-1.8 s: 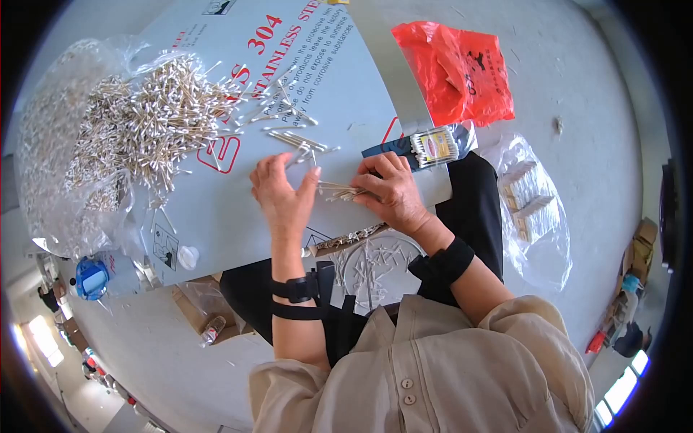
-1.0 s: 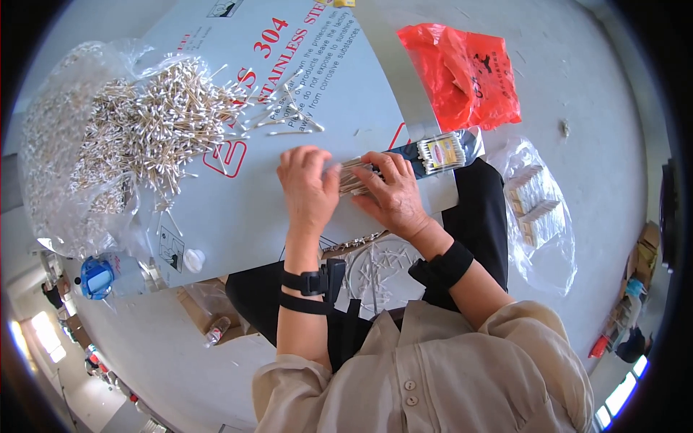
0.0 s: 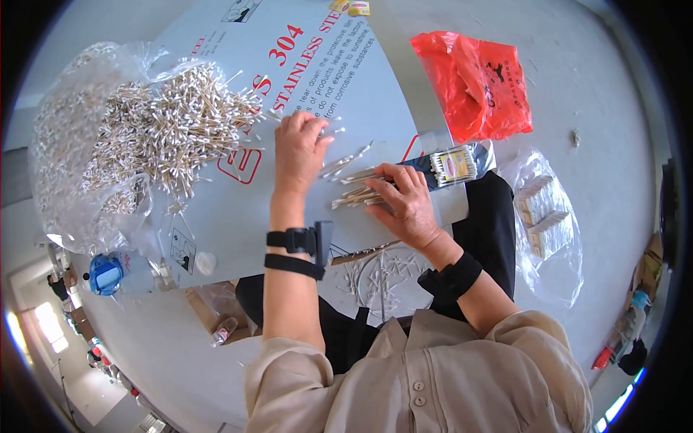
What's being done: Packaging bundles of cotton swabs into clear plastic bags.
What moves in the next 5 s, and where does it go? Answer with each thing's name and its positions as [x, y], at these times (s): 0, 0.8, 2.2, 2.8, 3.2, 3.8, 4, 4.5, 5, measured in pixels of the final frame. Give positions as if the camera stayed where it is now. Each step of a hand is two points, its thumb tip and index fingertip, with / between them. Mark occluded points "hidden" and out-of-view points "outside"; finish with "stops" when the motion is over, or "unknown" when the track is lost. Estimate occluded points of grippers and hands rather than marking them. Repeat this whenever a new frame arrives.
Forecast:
bundle of cotton swabs: [360, 191] [366, 176] [360, 178] [362, 181] [362, 181] [362, 181] [362, 181] [363, 179] [373, 183]
small loose bunch of cotton swabs: [312, 127] [323, 162] [334, 150] [342, 147] [341, 148] [341, 148] [341, 148] [343, 142] [341, 138]
left hand: [327, 141]/[325, 122] [390, 173]/[358, 137] [295, 143]/[279, 130] [332, 162]/[327, 163] [327, 158]/[322, 158] [357, 239]/[357, 231] [357, 222]/[348, 208] [336, 159]/[337, 160] [392, 203]/[364, 162]
right hand: [374, 210]/[372, 182] [394, 185]/[397, 159] [384, 129]/[375, 112] [417, 163]/[409, 153] [419, 164]/[410, 156] [416, 170]/[410, 161] stops

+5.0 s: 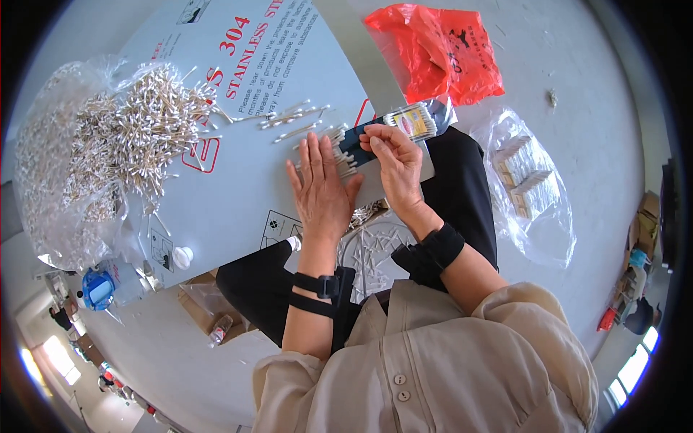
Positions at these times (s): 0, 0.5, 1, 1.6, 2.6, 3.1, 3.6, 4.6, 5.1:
left hand: [355, 173]/[320, 135] [361, 170]/[317, 130] [301, 155]/[284, 132] [331, 159]/[331, 155] [372, 179]/[338, 140] [324, 169]/[320, 158] [323, 161]/[321, 157] [327, 157]/[325, 146] [339, 167]/[302, 138]
right hand: [372, 137]/[365, 130] [372, 119]/[357, 107] [365, 118]/[351, 101] [374, 133]/[363, 123] [378, 129]/[361, 119] [364, 145]/[360, 129] [362, 154]/[359, 142] [358, 157]/[358, 151] [370, 128]/[362, 110]

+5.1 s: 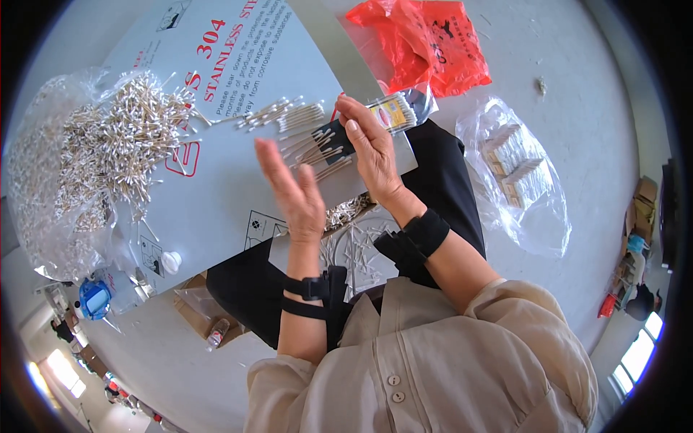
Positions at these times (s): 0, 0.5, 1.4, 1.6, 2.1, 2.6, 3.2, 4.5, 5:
left hand: [318, 164]/[278, 137] [256, 139]/[244, 120] [301, 152]/[299, 149] [299, 151]/[297, 149] [301, 142]/[298, 140] [278, 132]/[269, 115] [274, 156]/[264, 135] [302, 166]/[303, 158] [338, 186]/[300, 149]
right hand: [347, 122]/[338, 105] [342, 108]/[337, 88] [331, 135]/[330, 127] [331, 139]/[332, 131] [335, 135]/[339, 128] [333, 113]/[330, 94] [349, 122]/[335, 104] [346, 148]/[344, 136] [347, 145]/[345, 137]

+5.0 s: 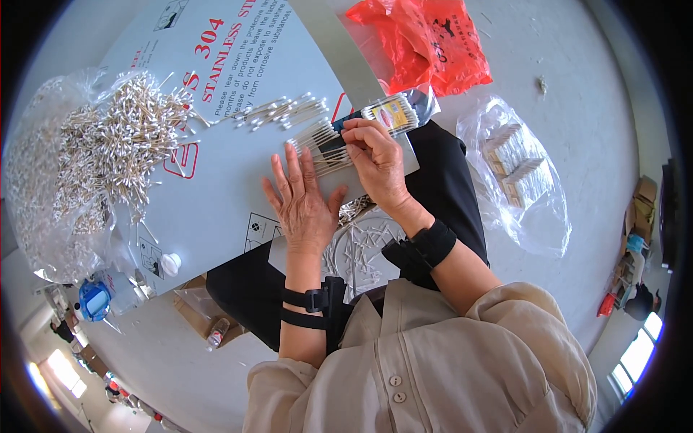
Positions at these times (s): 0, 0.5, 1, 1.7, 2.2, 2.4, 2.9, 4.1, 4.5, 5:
left hand: [339, 186]/[301, 149] [344, 183]/[301, 149] [348, 165]/[310, 127] [273, 155]/[261, 130] [328, 172]/[307, 153] [328, 170]/[310, 147] [272, 141]/[261, 119] [352, 177]/[308, 134] [352, 176]/[307, 135] unknown
right hand: [349, 145]/[346, 137] [340, 145]/[344, 142] [357, 130]/[355, 125] [338, 122]/[327, 102] [368, 120]/[350, 106] [362, 122]/[344, 108] [344, 114]/[327, 100] [352, 149]/[349, 147] [352, 149]/[349, 145] [348, 145]/[341, 134]

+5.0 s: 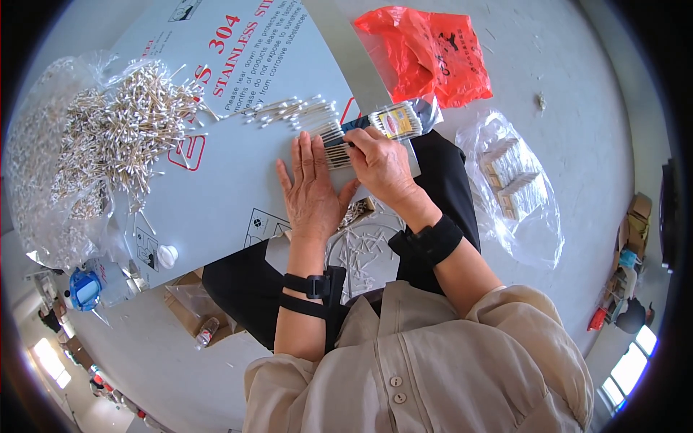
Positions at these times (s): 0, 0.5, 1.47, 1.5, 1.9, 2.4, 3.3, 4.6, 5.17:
bundle of cotton swabs: [329, 148] [329, 151] [331, 152] [330, 152] [329, 148] [331, 147] [367, 133] hidden [398, 113]
clear swab bag with yellow label: [397, 122] [397, 122] [397, 122] [397, 122] [397, 122] [399, 122] hidden [389, 122] [409, 106]
right hand: [354, 149]/[347, 138] [350, 143]/[343, 132] [338, 123]/[334, 111] [343, 132]/[337, 116] [354, 159]/[341, 129] [373, 137]/[374, 97] unknown

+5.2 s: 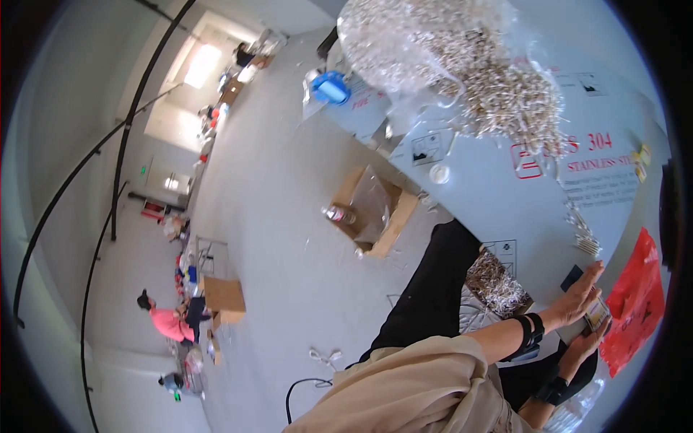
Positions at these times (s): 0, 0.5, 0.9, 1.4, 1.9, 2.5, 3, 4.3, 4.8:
bundle of cotton swabs: [591, 309] [583, 295] [575, 282] [581, 291] [579, 293] [583, 299] [588, 305] stops
clear swab bag with yellow label: [597, 314] [602, 309] [585, 296] [588, 308] [586, 308] [588, 309] [587, 314] [587, 315] [590, 320]
dark blue flat plate: [574, 279] [580, 285] [587, 291] [596, 299] [596, 295] [596, 290] [598, 295] [578, 288] [577, 289]
left hand: [596, 293]/[602, 265] [593, 295]/[602, 262] [570, 264]/[571, 250] [586, 271]/[590, 250] [586, 267]/[592, 248] [592, 272]/[596, 256] [595, 277]/[602, 262] [559, 252]/[562, 248] [562, 257]/[565, 254]
right hand: [608, 321]/[604, 311] [612, 314]/[607, 307] [588, 313]/[591, 303] [592, 309]/[592, 310] [593, 309]/[591, 308] [593, 308]/[593, 309] [611, 328]/[606, 311] [608, 327]/[604, 316] [610, 324]/[606, 323]

